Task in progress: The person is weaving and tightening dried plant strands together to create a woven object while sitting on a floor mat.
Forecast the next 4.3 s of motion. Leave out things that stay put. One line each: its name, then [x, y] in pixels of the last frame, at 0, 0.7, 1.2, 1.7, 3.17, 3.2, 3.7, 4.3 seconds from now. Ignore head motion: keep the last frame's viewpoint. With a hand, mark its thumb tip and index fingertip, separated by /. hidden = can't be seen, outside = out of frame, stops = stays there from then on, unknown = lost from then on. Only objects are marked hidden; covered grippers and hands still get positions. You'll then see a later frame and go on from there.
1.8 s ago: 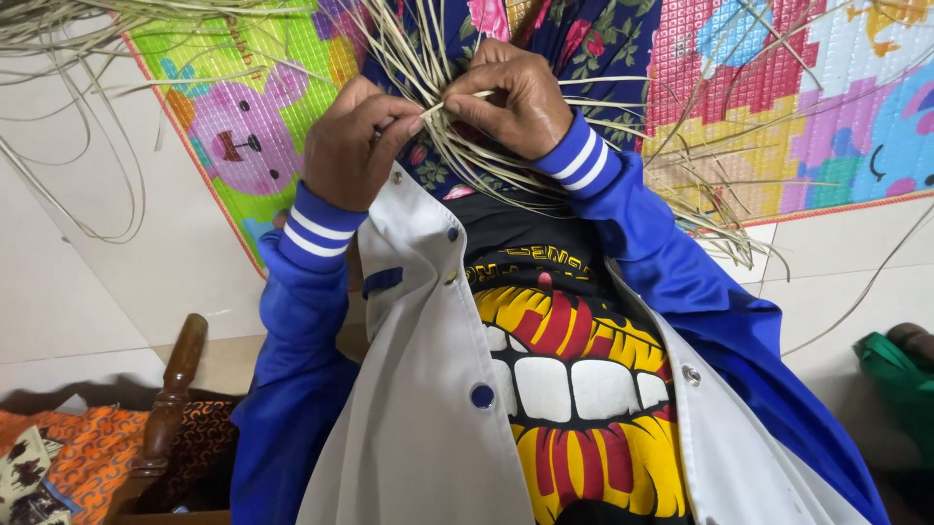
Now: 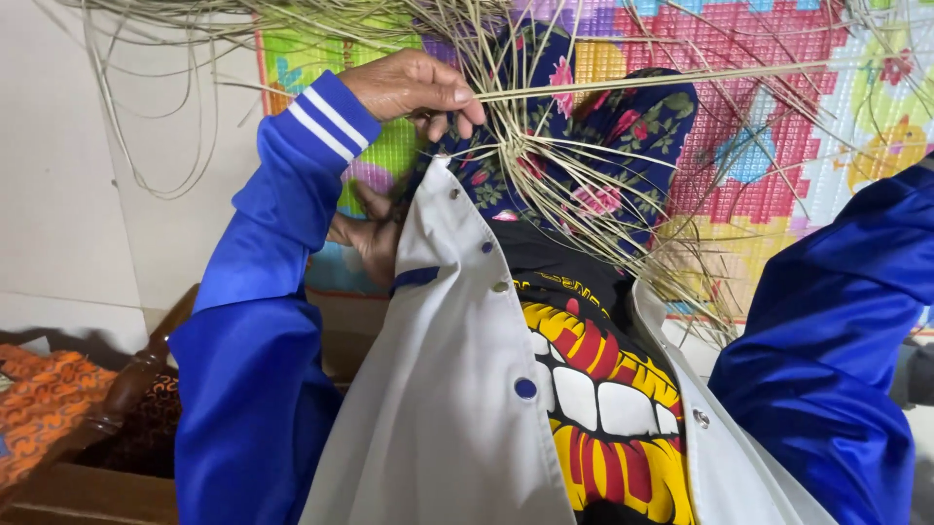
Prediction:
single long dried plant strand: [657, 79] [589, 108] [535, 131] [514, 149] hidden hidden hidden hidden

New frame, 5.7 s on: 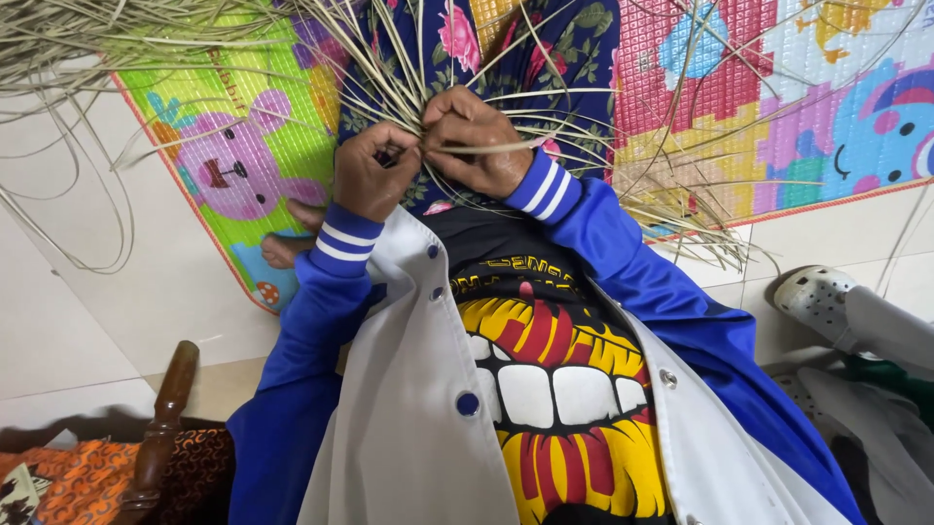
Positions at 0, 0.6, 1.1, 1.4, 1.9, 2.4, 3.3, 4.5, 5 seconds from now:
right hand: [427, 155]/[430, 153] [444, 143]/[443, 143] [440, 166]/[438, 153] [442, 176]/[448, 166] [420, 138]/[428, 142] [418, 124]/[422, 117] [445, 146]/[438, 134] [455, 159]/[462, 156] [438, 159]/[442, 151]

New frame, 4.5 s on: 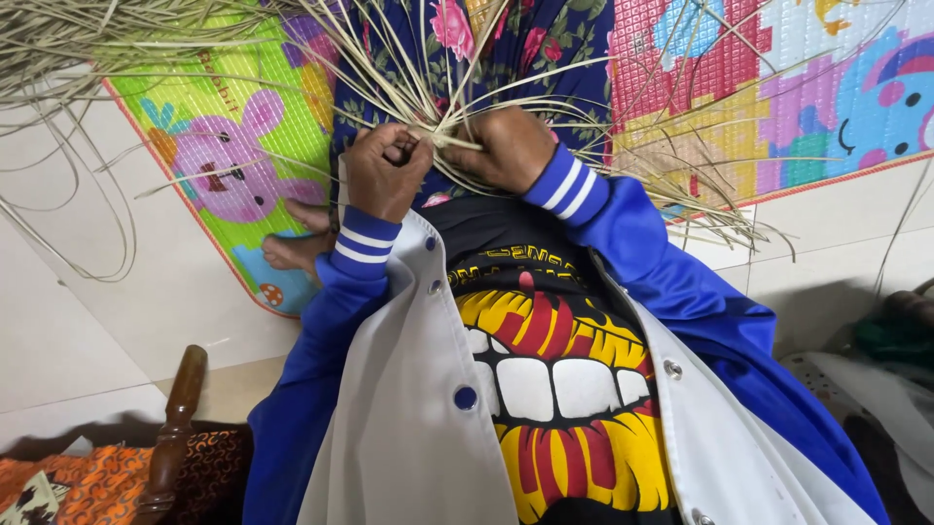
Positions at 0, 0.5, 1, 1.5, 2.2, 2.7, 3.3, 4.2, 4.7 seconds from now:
woven straw piece with radiating strands: [435, 136] [429, 131] [422, 130] [419, 129] [412, 122] [416, 119] [415, 133] [417, 125] [430, 117]
left hand: [427, 142]/[419, 145] [429, 143]/[421, 153] [417, 139]/[415, 134] [407, 131]/[408, 122] [405, 130]/[401, 131] [412, 119]/[400, 124] [252, 59]/[257, 66] [397, 112]/[390, 143] [418, 112]/[413, 113]
right hand: [451, 153]/[458, 150] [434, 155]/[438, 146] [439, 116]/[434, 100] [430, 143]/[437, 135] [548, 141]/[537, 135] [528, 192]/[547, 133] [438, 163]/[436, 147] [445, 162]/[447, 151] [452, 158]/[441, 144]

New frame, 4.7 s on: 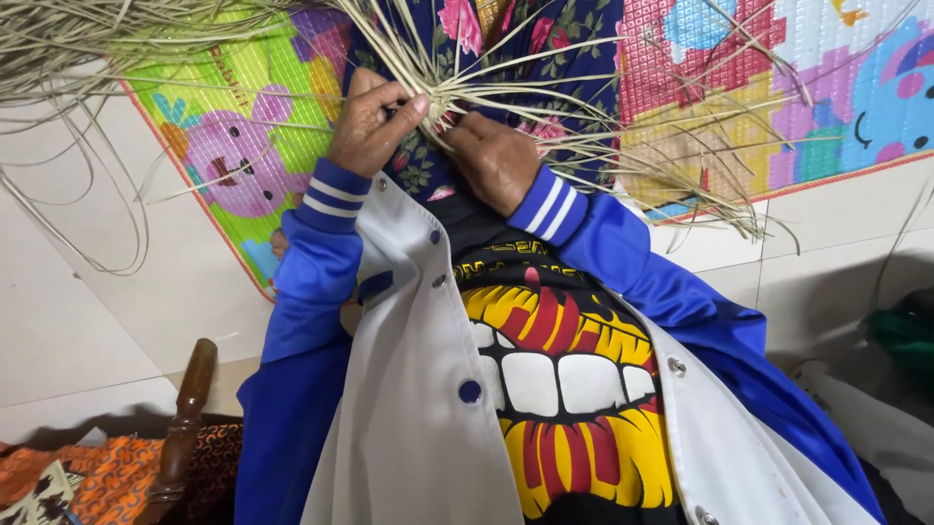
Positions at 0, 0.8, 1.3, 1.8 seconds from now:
right hand: [457, 150]/[446, 136] [451, 161]/[441, 141] [461, 173]/[460, 144] [441, 183]/[438, 131]

